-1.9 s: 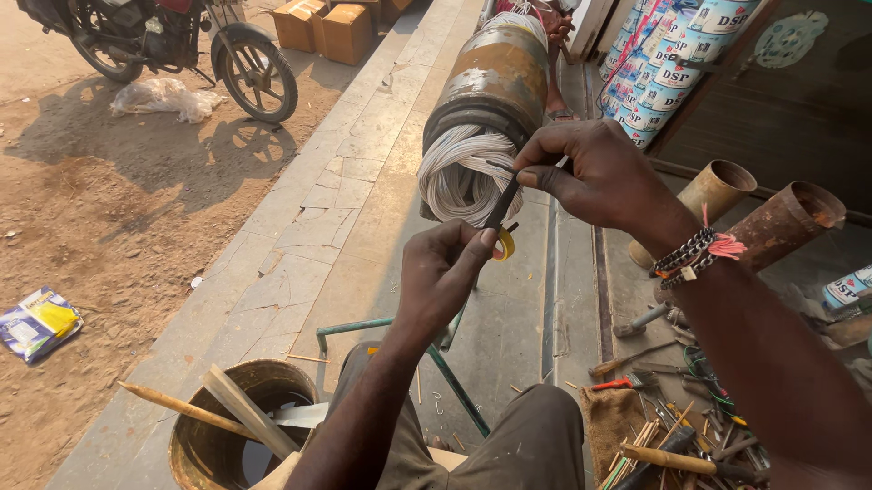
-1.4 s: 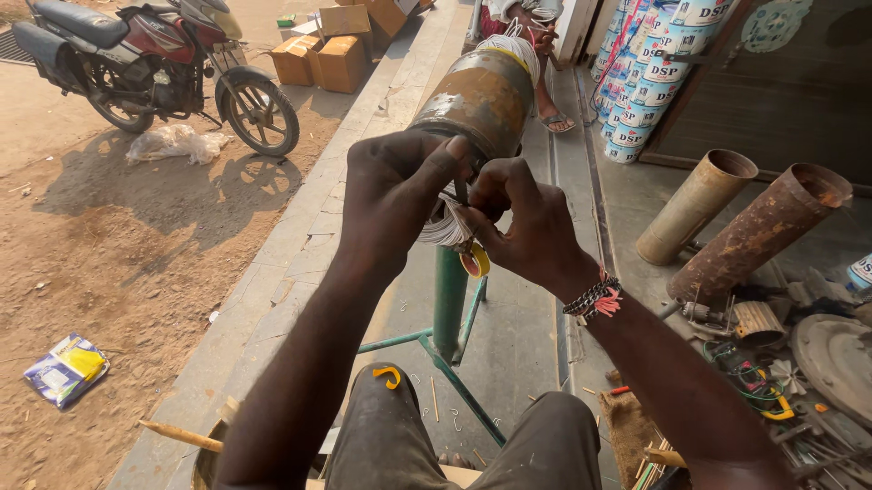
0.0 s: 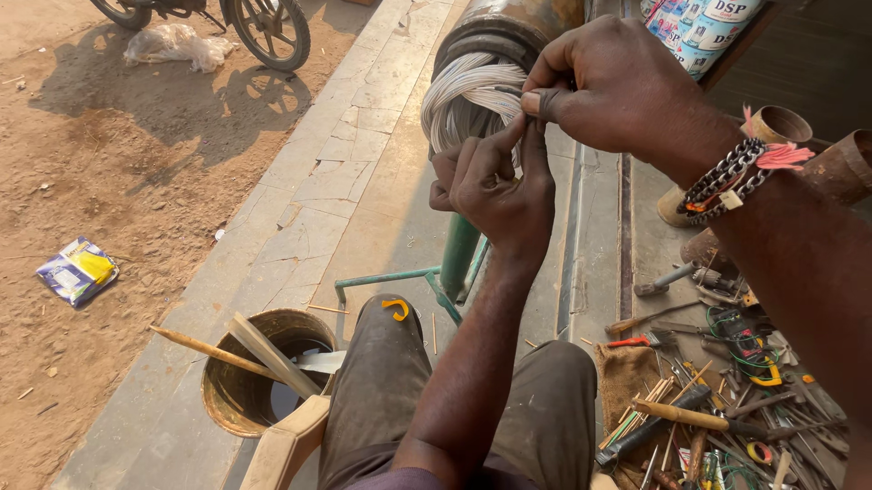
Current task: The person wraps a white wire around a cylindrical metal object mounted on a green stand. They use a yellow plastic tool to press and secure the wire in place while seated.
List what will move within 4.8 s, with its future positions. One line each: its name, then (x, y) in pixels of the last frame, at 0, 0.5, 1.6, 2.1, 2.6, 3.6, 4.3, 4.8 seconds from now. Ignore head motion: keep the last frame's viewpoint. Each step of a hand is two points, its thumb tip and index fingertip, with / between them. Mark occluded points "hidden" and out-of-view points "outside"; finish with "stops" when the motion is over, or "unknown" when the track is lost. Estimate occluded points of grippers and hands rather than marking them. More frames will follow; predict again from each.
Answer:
black rubber tape strip: (526, 106) (529, 124) hidden (529, 109) (523, 119) (514, 137) (509, 94) (550, 77)
left hand: (537, 124)/(527, 124) (517, 141)/(512, 170) outside/(578, 22) (543, 143)/(522, 111) (518, 122)/(507, 123) (518, 166)/(510, 160) (491, 69)/(494, 105) outside/(576, 8)
right hand: (530, 102)/(540, 93) (540, 115)/(542, 102) (548, 101)/(551, 84) (528, 109)/(532, 121) (510, 97)/(514, 85) (526, 115)/(529, 97) (556, 109)/(577, 92) (560, 96)/(561, 83)

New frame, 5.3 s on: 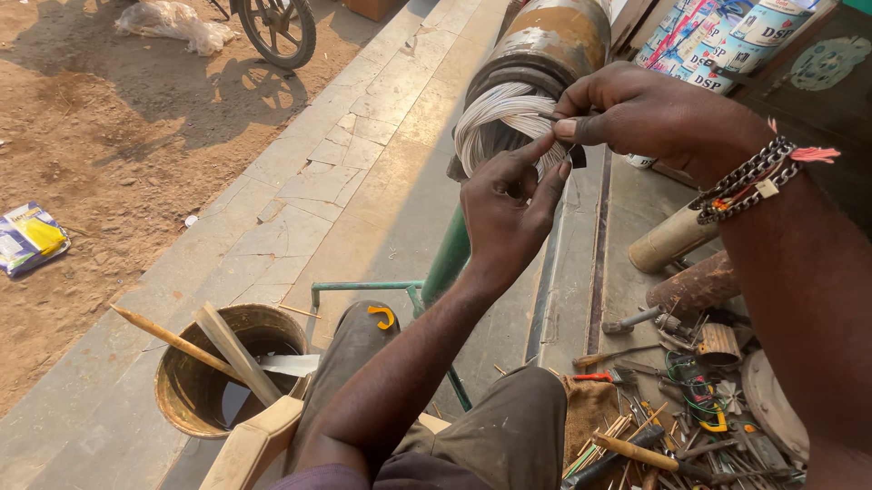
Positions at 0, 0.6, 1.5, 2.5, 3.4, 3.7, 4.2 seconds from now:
black rubber tape strip: (553, 120) (547, 135) (541, 150) hidden (539, 125) (531, 129) (541, 145)
left hand: (563, 166)/(551, 129) (545, 141)/(543, 147) (519, 166)/(517, 171) (646, 36)/outside (543, 147)/(535, 137) (532, 146)/(526, 145) (542, 163)/(539, 178)
right hand: (558, 133)/(560, 135) (547, 127)/(554, 128) (559, 127)/(557, 136) (592, 140)/(598, 123) (553, 131)/(547, 130) (540, 125)/(545, 113) (553, 128)/(551, 125)

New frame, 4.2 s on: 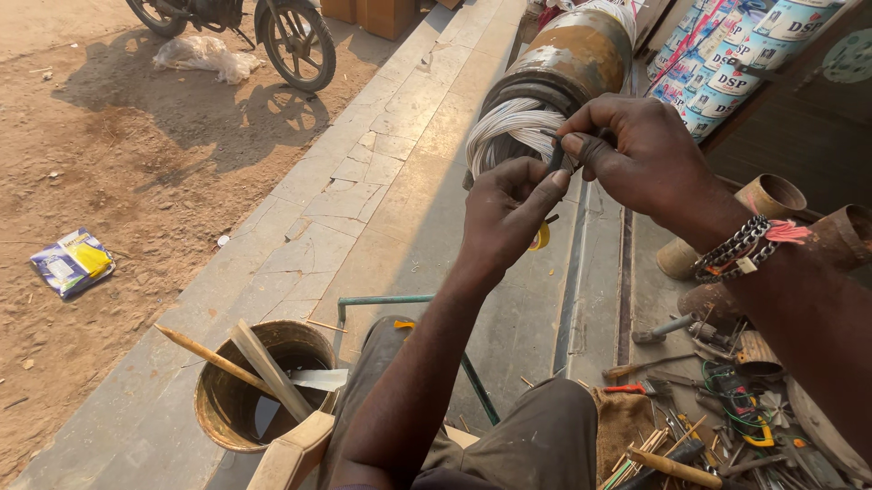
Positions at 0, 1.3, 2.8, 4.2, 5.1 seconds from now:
black rubber tape strip: (557, 157) (605, 139) (538, 167) (597, 128) hidden
left hand: (559, 174)/(557, 189) (602, 142)/(591, 133) (510, 194)/(491, 188) (605, 73)/(609, 47) (522, 154)/(513, 147)
right hand: (569, 140)/(566, 137) (608, 149)/(616, 149) (570, 131)/(562, 134) (603, 152)/(608, 148) (522, 130)/(530, 126)

